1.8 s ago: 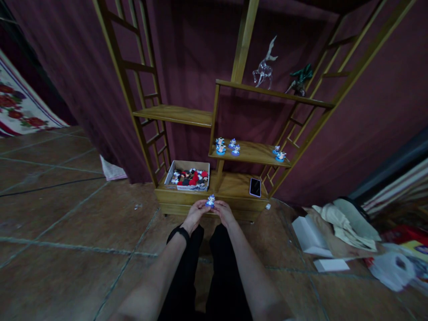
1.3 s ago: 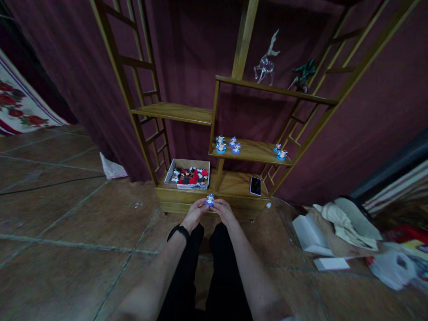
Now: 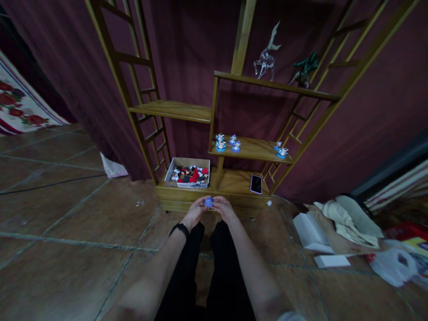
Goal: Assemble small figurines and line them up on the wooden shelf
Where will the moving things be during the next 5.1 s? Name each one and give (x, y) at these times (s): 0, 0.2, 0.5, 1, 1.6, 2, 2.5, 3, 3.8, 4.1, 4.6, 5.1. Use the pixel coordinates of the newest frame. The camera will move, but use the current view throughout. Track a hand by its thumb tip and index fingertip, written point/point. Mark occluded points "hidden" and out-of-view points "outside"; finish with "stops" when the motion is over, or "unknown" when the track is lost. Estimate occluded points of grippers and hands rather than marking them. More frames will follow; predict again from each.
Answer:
white and purple duck figurine: (209, 202) (209, 203) (209, 202) (212, 201) (214, 200) (220, 199) (217, 197) (215, 195) (213, 197) stops
left hand: (210, 208)/(211, 198) (210, 208)/(210, 198) (211, 208)/(210, 198) (212, 207)/(210, 200) (208, 202)/(208, 198) (204, 209)/(204, 196) (216, 204)/(215, 197) (216, 202)/(212, 199) (215, 204)/(214, 198) (213, 204)/(212, 198) (214, 203)/(213, 199) (210, 198)/(211, 199)

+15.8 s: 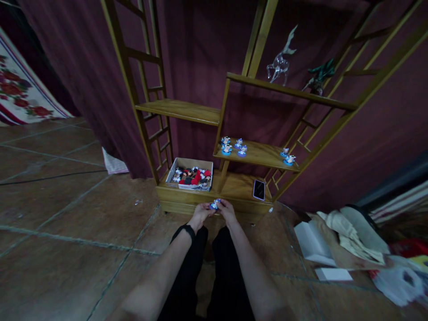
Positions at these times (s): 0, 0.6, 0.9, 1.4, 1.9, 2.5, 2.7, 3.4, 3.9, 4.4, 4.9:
right hand: (217, 203)/(217, 200) (217, 203)/(216, 201) (216, 204)/(217, 201) (216, 205)/(216, 201) (216, 206)/(216, 201) (215, 206)/(214, 204) (214, 205)/(213, 205) stops

